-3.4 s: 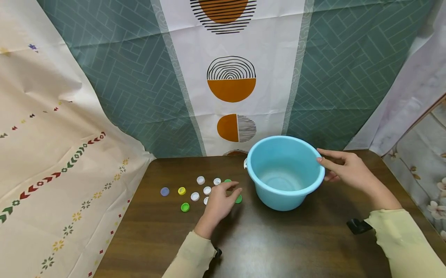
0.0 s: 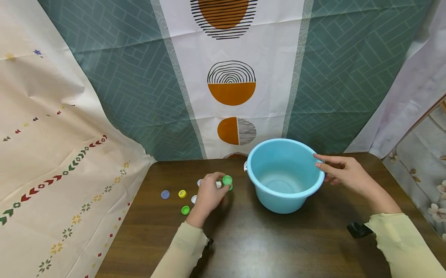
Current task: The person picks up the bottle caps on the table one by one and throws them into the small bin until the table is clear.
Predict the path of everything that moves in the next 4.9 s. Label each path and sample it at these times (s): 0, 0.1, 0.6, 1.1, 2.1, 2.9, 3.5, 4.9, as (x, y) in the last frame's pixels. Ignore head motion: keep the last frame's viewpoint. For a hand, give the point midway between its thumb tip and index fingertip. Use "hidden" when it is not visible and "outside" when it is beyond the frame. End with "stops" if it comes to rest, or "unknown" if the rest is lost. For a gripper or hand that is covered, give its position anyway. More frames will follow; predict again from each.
green bottle cap: (227, 180) (225, 177) (221, 165) (237, 153) (278, 152) (284, 156) (275, 190) (275, 190)
left hand: (226, 182) (224, 179) (220, 166) (237, 153) (278, 154) (283, 157) (277, 154) (223, 177)

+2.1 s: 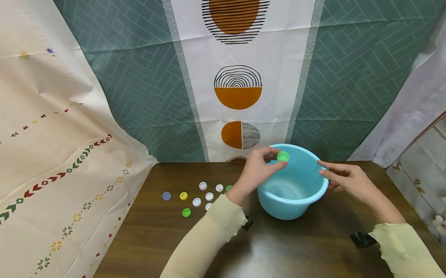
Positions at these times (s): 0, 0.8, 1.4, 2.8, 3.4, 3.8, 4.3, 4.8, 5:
green bottle cap: (283, 157) (289, 161) (279, 195) stops
left hand: (283, 159) (288, 162) (282, 159) (225, 180) (227, 191) (227, 192) (228, 192) (229, 185) (226, 182)

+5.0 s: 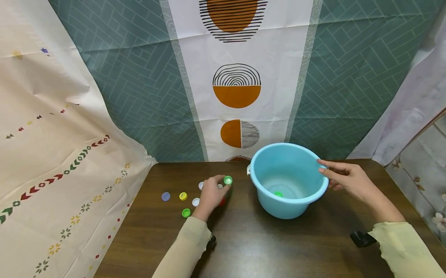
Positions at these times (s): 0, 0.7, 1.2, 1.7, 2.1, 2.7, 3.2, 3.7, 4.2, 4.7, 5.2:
green bottle cap: (228, 180) (223, 175) (222, 170) (227, 157) (243, 149) (270, 152) (283, 156) (284, 161) hidden hidden hidden
left hand: (226, 182) (223, 176) (221, 172) (226, 158) (241, 152) (270, 154) (282, 158) (284, 157) (281, 155) (248, 160) (214, 178)

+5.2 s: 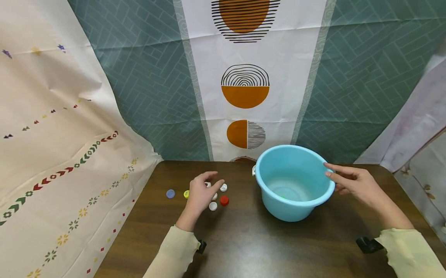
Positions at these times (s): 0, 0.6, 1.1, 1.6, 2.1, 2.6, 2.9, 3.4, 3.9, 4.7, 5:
red bottle cap: (224, 201) (224, 201) (224, 201) (224, 201) (228, 199) (227, 194) (227, 187) (227, 178) (233, 164) (250, 154) (259, 152)
left hand: (219, 177) (223, 199) (222, 203) (222, 203) (226, 202) (225, 197) (225, 190) (225, 180) (232, 167) (250, 156) (259, 154)

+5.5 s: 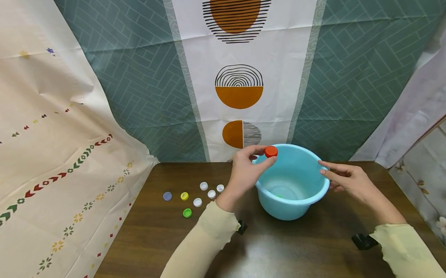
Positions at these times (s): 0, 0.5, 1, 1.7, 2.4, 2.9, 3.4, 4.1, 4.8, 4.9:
red bottle cap: (271, 151) (279, 155) (281, 155) (289, 197) stops
left hand: (270, 153) (279, 156) (281, 157) (281, 155) (249, 156) (219, 169) (218, 178) (220, 186) (220, 190) (220, 190)

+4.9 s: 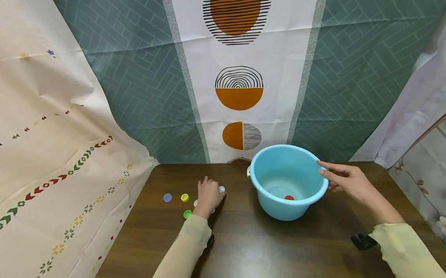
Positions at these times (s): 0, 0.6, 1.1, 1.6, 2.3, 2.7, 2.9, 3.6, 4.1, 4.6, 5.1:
white bottle cap: (222, 189) (227, 182) (234, 168) (240, 161) (247, 156) (254, 154) (257, 154) (273, 154) (278, 156) (296, 197) (296, 197)
left hand: (220, 191) (227, 183) (233, 168) (240, 161) (247, 157) (253, 154) (258, 154) (274, 155) (279, 157) (277, 156) (264, 157)

